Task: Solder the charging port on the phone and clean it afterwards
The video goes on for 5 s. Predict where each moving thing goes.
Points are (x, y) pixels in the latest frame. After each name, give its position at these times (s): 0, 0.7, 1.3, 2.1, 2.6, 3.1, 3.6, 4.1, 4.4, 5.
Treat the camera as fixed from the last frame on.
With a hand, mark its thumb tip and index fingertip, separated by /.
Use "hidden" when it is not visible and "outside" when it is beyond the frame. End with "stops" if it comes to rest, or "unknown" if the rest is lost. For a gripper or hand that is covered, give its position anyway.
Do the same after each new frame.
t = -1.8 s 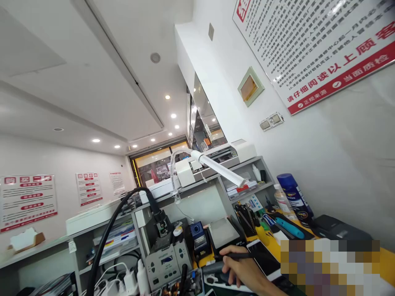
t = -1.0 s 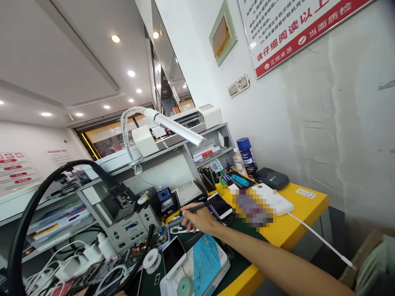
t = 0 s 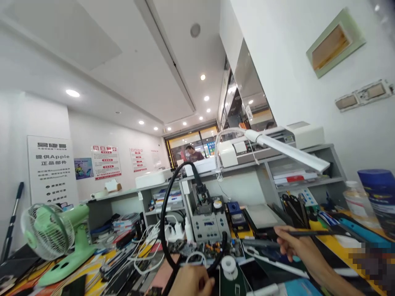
black soldering iron: (295, 234) (282, 235) (277, 229) (263, 230) (265, 229) (262, 227) (263, 229) (265, 230) (265, 229) (271, 227)
solder wire spool with blue and yellow label: (230, 267) (228, 262) (232, 237) (240, 246) (237, 244) (235, 242) (235, 242) (233, 239) (232, 238) (240, 236)
left hand: (212, 269)/(207, 271) (232, 264)/(232, 254) (235, 238)/(232, 233) (240, 249)/(241, 236) (230, 231)/(241, 240) (236, 237)/(237, 238) (234, 239)/(236, 238) (235, 236)/(238, 238) (234, 232)/(240, 238) (243, 233)/(247, 231)
right hand: (273, 224)/(272, 228) (269, 232)/(268, 236) (262, 223)/(260, 223) (243, 229)/(244, 225) (244, 227)/(246, 224) (244, 225)/(246, 224) (245, 227)/(247, 224) (246, 227)/(248, 224) (248, 228)/(249, 224) (255, 227)/(257, 220)

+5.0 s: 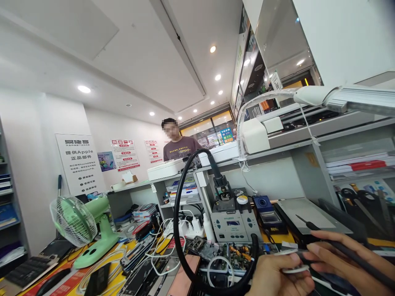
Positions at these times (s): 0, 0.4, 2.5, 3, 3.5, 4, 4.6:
black soldering iron: (346, 250) (351, 261) hidden hidden (334, 270) (342, 280) (344, 281)
solder wire spool with blue and yellow label: (292, 261) (287, 258) (288, 260) (285, 259) stops
left hand: (299, 258)/(305, 255) (295, 255)/(297, 255) (306, 271)/(296, 261) unknown
right hand: (314, 246)/(313, 233) (305, 244)/(307, 236) unknown

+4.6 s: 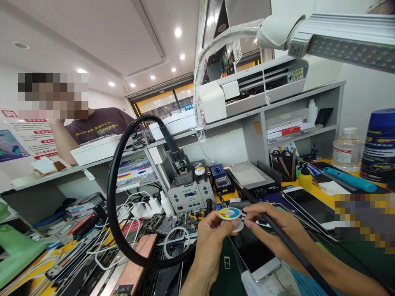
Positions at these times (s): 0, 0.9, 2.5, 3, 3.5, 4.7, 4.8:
black soldering iron: (272, 223) (270, 218) hidden (286, 197) (281, 196) (278, 199) (278, 199)
solder wire spool with blue and yellow label: (231, 218) (236, 221) (231, 220) (207, 205) (210, 206) (214, 208) (214, 208)
left hand: (240, 219)/(236, 214) (246, 222)/(240, 216) (241, 223)/(234, 216) (213, 205)/(210, 197) (217, 206)/(213, 201) (218, 209)/(216, 204) (218, 209)/(216, 205)

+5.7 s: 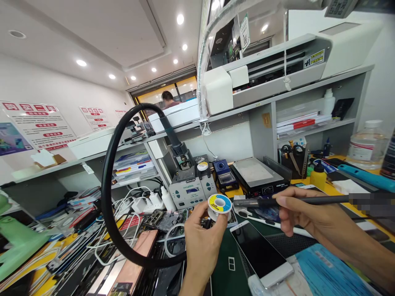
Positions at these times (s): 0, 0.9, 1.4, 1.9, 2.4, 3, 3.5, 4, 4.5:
black soldering iron: (296, 201) (297, 201) (296, 201) (297, 196) (291, 196) (290, 192) (296, 188) (323, 190) (315, 202)
solder wire spool with blue and yellow label: (220, 207) (220, 207) (221, 207) (219, 209) (222, 237) (223, 251) (221, 246) (220, 240) (218, 235)
white and silver smartphone: (260, 252) (260, 252) (260, 252) (260, 252) (260, 252) (260, 252) (264, 253) (259, 235) (256, 233)
left hand: (226, 208)/(223, 202) (227, 209)/(223, 204) (226, 208)/(223, 203) (223, 211)/(222, 208) (222, 239)/(221, 233) (216, 259)/(210, 249) (255, 264)/(261, 248) (248, 237)/(249, 251) (250, 244)/(252, 255)
right hand: (277, 200)/(275, 202) (276, 201)/(274, 203) (275, 199)/(273, 204) (278, 193)/(281, 199) (274, 193)/(278, 201) (276, 188)/(274, 194) (282, 182)/(279, 188) (307, 184)/(304, 193) (301, 204)/(298, 203)

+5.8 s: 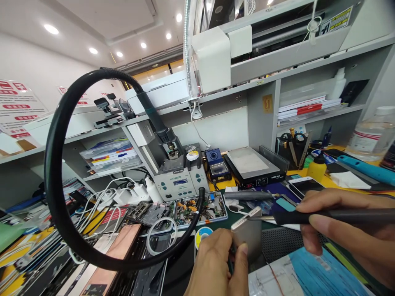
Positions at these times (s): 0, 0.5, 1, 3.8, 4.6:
black soldering iron: hidden (327, 219) (327, 221) hidden (344, 227)
white and silver smartphone: (248, 233) (247, 233) (248, 233) (258, 242) (265, 258)
left hand: (239, 244)/(238, 262) (240, 244)/(238, 263) (239, 244)/(236, 263) (240, 259)/(249, 255) (244, 262)/(256, 255)

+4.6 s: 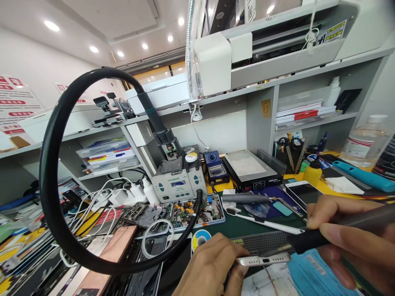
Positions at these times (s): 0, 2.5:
white and silver smartphone: (262, 261) (252, 245)
left hand: (241, 266)/(253, 258) (235, 260)/(242, 258)

